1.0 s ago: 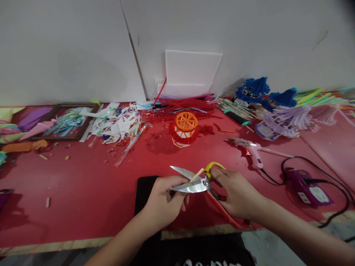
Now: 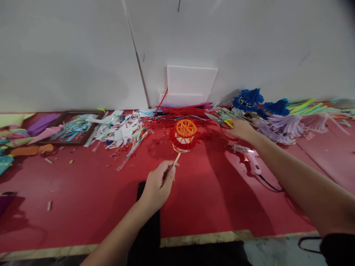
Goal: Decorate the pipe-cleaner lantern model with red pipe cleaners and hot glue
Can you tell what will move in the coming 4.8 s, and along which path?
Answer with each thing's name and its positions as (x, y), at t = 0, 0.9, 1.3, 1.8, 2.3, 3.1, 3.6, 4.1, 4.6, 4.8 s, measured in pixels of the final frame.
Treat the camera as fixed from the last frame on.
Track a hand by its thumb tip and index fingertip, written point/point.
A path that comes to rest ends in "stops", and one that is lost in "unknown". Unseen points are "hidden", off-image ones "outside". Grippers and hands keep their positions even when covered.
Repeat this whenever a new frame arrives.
yellow-handled scissors: (222, 122) (223, 131) stops
short wooden stick: (177, 159) (183, 162) (184, 163) (184, 165) (185, 163) (194, 168) (189, 169) (185, 169) (184, 175) (181, 172)
short wooden stick: hidden hidden hidden hidden hidden (166, 154) (162, 147) stops
pink hot glue gun: (248, 154) (248, 154) (248, 154) (248, 154) (248, 154) (248, 154) (248, 154) (245, 149) (242, 143) (220, 153)
left hand: (173, 167)/(178, 166) (179, 165)/(179, 167) (179, 167)/(179, 169) (180, 168)/(178, 170) (181, 167)/(180, 170) (166, 154)/(166, 155) (193, 173)/(193, 170) (187, 171)/(189, 168) (189, 175)/(190, 171) (190, 172)/(188, 164)
right hand: (222, 127)/(224, 125) (188, 163)/(185, 163) (189, 166)/(185, 165) (188, 167)/(186, 167) (189, 168)/(186, 169) (193, 165)/(193, 162) (190, 171)/(189, 169) unknown

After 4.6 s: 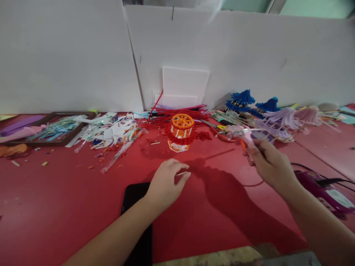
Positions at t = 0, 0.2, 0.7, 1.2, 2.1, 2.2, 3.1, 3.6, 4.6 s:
short wooden stick: (181, 174) (178, 168) (184, 171) (184, 170) (179, 168) (179, 168) (176, 167) (184, 168) (185, 174)
pink hot glue gun: (243, 135) (221, 147) (211, 157) (212, 157) (217, 154) (219, 153) (222, 152) (223, 152) hidden
left hand: (188, 174)/(188, 170) (188, 167)/(186, 160) (193, 178)/(185, 169) (191, 175)/(182, 168) (189, 168)/(174, 167) (189, 168)/(173, 166) (186, 165)/(170, 166) (190, 170)/(174, 169) (189, 174)/(178, 173)
right hand: (247, 145)/(246, 150) (229, 158)/(227, 162) (221, 167)/(219, 167) (222, 168)/(220, 166) (225, 167)/(226, 163) (227, 167)/(227, 161) (229, 168)/(230, 159) (228, 167)/(231, 159) unknown

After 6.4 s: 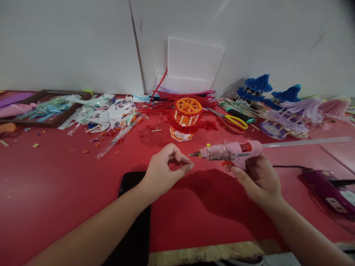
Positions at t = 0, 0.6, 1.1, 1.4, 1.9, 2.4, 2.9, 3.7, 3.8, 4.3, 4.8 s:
short wooden stick: (186, 164) (182, 159) stops
pink hot glue gun: (232, 151) (267, 127) (248, 129) (243, 130) (249, 125) (247, 124) (243, 136) (246, 137) (246, 138) stops
orange and red pipe-cleaner lantern: (186, 118) (186, 118) (186, 118) (186, 118) (186, 118) (186, 116) (194, 112) (199, 114) (199, 114) stops
left hand: (192, 166)/(177, 162) (182, 154)/(172, 154) (157, 153)/(159, 156) (153, 151)/(159, 149) (176, 128)/(162, 116) (188, 121)/(171, 92) (183, 122)/(195, 92) (187, 124)/(203, 93) (188, 124)/(203, 91) (190, 125)/(205, 90) (191, 126)/(203, 97)
right hand: (232, 167)/(237, 162) (251, 142)/(258, 139) (234, 142)/(235, 146) (234, 143)/(234, 146) (236, 138)/(235, 143) (230, 134)/(232, 133) (238, 141)/(234, 135) (242, 142)/(241, 140) (242, 142)/(242, 141) (243, 141)/(244, 142) (243, 144)/(241, 139)

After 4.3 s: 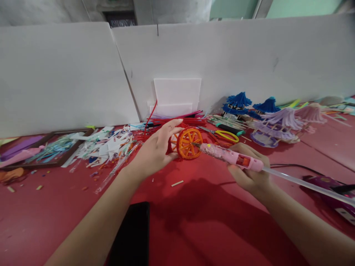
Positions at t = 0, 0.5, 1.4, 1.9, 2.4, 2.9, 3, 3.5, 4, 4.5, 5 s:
short wooden stick: (177, 183) (177, 183) (177, 183) (177, 183) (177, 183) (177, 183) (177, 183) (177, 183) (178, 184) (188, 181) (183, 179)
pink hot glue gun: (232, 157) (234, 159) (236, 160) (233, 158) (237, 151) (220, 138) (220, 137) (223, 133) (238, 156) (245, 156) (245, 155)
orange and red pipe-cleaner lantern: (185, 143) (187, 144) (187, 141) (185, 144) (185, 141) (174, 145) stops
left hand: (179, 151)/(185, 124) (181, 153)/(185, 128) (181, 153)/(177, 119) (176, 152)/(181, 124) (182, 152)/(176, 120) (176, 148)/(159, 132) (176, 149)/(158, 133) (150, 143)/(146, 145) (174, 186)/(173, 183) (182, 181)/(183, 184) (179, 179)/(178, 185)
right hand: (230, 161)/(230, 163) (231, 164)/(226, 160) (234, 164)/(229, 160) (231, 162)/(226, 156) (228, 157)/(227, 155) (219, 144)/(225, 152) (218, 146)/(221, 149) (226, 148)/(222, 140) (252, 169)/(249, 171) (258, 162)/(255, 167) (183, 180)/(182, 179)

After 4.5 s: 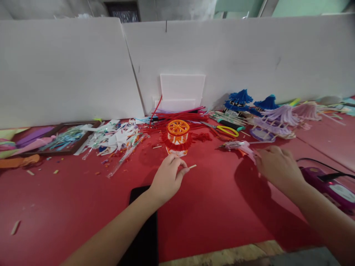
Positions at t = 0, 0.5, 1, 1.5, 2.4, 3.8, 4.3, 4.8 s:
short wooden stick: (191, 168) (187, 164) (180, 110) (177, 119) (177, 122) stops
left hand: (186, 168)/(186, 170) (183, 165)/(183, 170) (152, 119)/(147, 115) (183, 140)/(163, 106) (180, 141)/(165, 111) (180, 141)/(170, 114) (181, 141)/(171, 116) (180, 141)/(169, 113)
right hand: (254, 154)/(251, 158) (188, 164)/(186, 164) (182, 108)/(181, 104) (179, 117)/(177, 114) (178, 120)/(176, 117) (179, 121)/(177, 120) (178, 122)/(177, 123) (179, 121)/(175, 111)

